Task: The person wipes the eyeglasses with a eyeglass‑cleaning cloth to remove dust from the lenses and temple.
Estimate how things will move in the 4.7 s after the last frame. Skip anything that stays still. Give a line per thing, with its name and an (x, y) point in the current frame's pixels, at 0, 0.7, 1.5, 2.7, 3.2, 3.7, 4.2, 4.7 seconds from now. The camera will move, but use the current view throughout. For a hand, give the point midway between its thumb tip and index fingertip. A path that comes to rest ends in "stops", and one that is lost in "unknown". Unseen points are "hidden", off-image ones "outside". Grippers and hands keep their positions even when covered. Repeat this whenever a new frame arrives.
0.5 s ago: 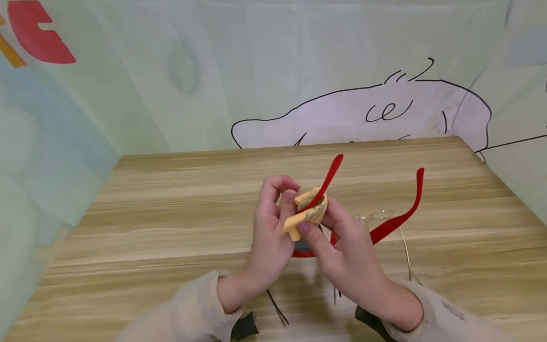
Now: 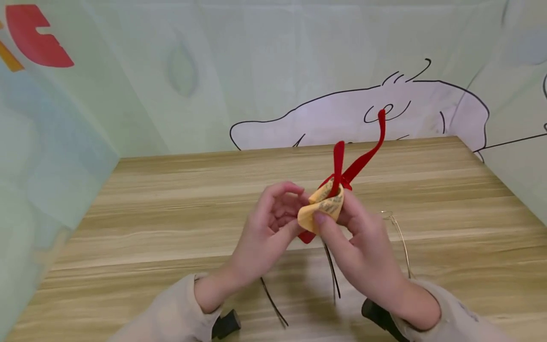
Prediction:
red sunglasses: (323, 195) (293, 207) (292, 210) (288, 202) (285, 193) (246, 178) (217, 186) (242, 176)
yellow cleaning cloth: (320, 206) (341, 194) (364, 188) (316, 220) (357, 189) (394, 183) (392, 188) (390, 192)
left hand: (295, 205) (300, 232) (305, 242) (303, 223) (295, 226) (231, 215) (200, 219) (208, 203)

